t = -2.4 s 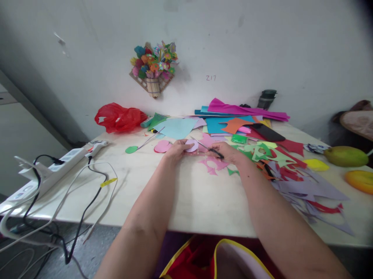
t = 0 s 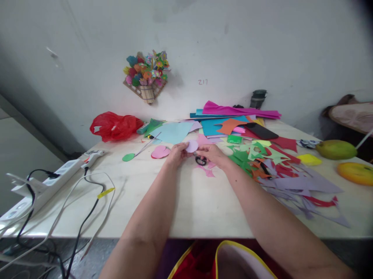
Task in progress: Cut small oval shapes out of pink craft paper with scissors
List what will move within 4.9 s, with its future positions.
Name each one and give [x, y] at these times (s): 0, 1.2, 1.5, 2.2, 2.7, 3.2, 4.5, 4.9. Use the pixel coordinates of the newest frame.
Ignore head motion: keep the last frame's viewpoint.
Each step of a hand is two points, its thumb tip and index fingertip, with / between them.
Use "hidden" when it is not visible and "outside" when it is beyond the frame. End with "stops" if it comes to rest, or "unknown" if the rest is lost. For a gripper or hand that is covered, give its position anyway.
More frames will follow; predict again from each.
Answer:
lavender paper oval template: [192, 146] [196, 145] [198, 141] [203, 141] [209, 139] [201, 146] [198, 151] [198, 151]
small pink paper oval: hidden [198, 151] [198, 148] [171, 141] [165, 146] [160, 151] stops
left hand: [189, 143]/[190, 146] [194, 150]/[196, 141] [194, 150]/[195, 139] [169, 141]/[170, 143] [171, 141]/[167, 139] [198, 144]/[195, 150] [172, 157]/[167, 144] [162, 149]/[163, 146]
right hand: [196, 152]/[194, 152] [204, 148]/[199, 145] [203, 146]/[200, 144] [208, 144]/[206, 141] [212, 138]/[211, 136] [204, 143]/[203, 139] [200, 148]/[200, 150] [200, 149]/[200, 150]

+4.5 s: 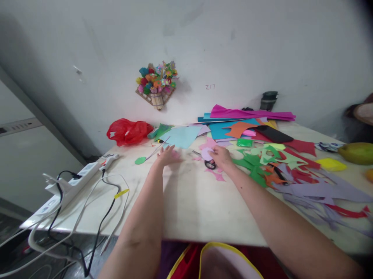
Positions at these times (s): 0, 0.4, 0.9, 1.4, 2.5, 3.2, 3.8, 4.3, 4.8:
black-handled scissors: [207, 163] [207, 163] [207, 163] [207, 163] [231, 145] hidden hidden hidden hidden
lavender paper oval template: [207, 154] [207, 155] [210, 152] [210, 148] [195, 143] [203, 144] [211, 148] [206, 145] [204, 143]
pink craft paper sheet: [210, 145] [210, 145] [210, 145] [210, 145] [210, 145] [215, 146] [217, 146] [212, 139] [213, 137]
left hand: [182, 161]/[176, 148] [172, 152]/[172, 150] [175, 141]/[176, 147] [210, 148]/[205, 152] [194, 142]/[193, 148] [199, 146]/[199, 146] [208, 148]/[209, 151] [203, 145]/[204, 147] [201, 143]/[202, 145]
right hand: [209, 152]/[209, 153] [209, 153]/[209, 154] [211, 148]/[211, 150] [212, 146]/[211, 148] [235, 148]/[233, 144] [216, 155]/[223, 149] [215, 156]/[222, 146] [221, 146]/[223, 139] [220, 145]/[224, 148]

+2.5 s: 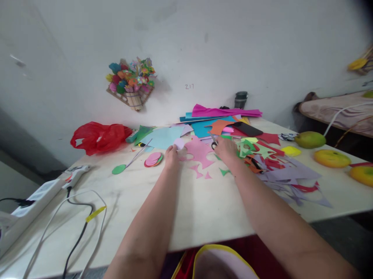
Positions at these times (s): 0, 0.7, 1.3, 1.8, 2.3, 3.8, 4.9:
lavender paper oval template: [180, 144] [187, 144] [196, 148] [190, 145] [188, 143] [193, 147] [196, 148]
pink craft paper sheet: [199, 150] [200, 147] [202, 147] [197, 140] [198, 139] [197, 136] [195, 135]
left hand: [178, 143]/[178, 149] [183, 147]/[183, 147] [193, 148]/[194, 151] [188, 145]/[189, 147] [186, 144]/[187, 146] [194, 145]/[188, 145] [194, 147]/[189, 153]
right hand: [217, 146]/[215, 142] [201, 154]/[207, 147] [200, 155]/[206, 144] [205, 144]/[206, 138] [204, 144]/[208, 146] [198, 145]/[203, 142] [199, 143]/[200, 145]

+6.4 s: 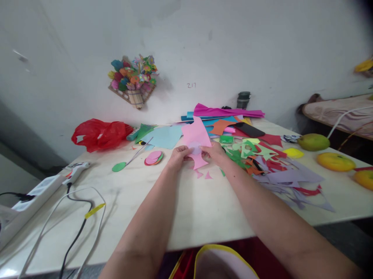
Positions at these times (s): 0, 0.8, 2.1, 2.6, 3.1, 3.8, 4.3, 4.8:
left hand: [193, 148]/[188, 152] [196, 151]/[191, 152] [197, 150]/[190, 152] [198, 152]/[189, 154] stops

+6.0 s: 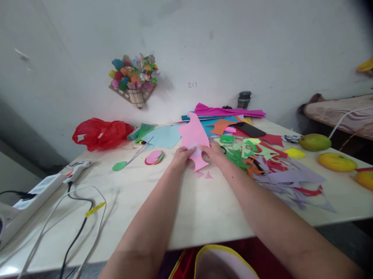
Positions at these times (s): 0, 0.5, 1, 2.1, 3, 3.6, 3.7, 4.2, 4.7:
black-handled scissors: hidden [222, 149] [214, 148] [216, 143] [205, 152] [202, 152] stops
lavender paper oval template: [196, 152] [192, 148] [186, 148] [182, 148] [179, 147] [183, 147] [183, 147] [187, 146] [188, 146]
pink craft paper sheet: [195, 135] [193, 134] [188, 136] [180, 135] [172, 137] [176, 136] [177, 136] [180, 135] [182, 135]
left hand: [197, 148]/[193, 151] [195, 145]/[188, 150] [191, 145]/[184, 150] [184, 143]/[179, 148] [177, 142]/[174, 146] [182, 141]/[178, 146] [182, 141]/[178, 147] [186, 142]/[181, 148] [186, 143]/[181, 149]
right hand: [198, 146]/[201, 149] [197, 146]/[200, 151] [218, 142]/[218, 142] [212, 145]/[213, 141] [202, 156]/[205, 156] [197, 152]/[200, 155] [196, 152]/[199, 156] [193, 151]/[196, 156] [192, 150]/[195, 155]

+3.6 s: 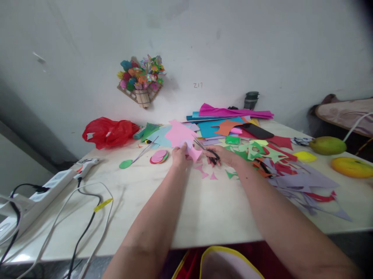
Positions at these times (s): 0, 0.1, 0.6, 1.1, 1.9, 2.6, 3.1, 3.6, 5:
pink craft paper sheet: [181, 136] [182, 136] [186, 135] [187, 135] [186, 136] [185, 136] [185, 135] [185, 134] [190, 134]

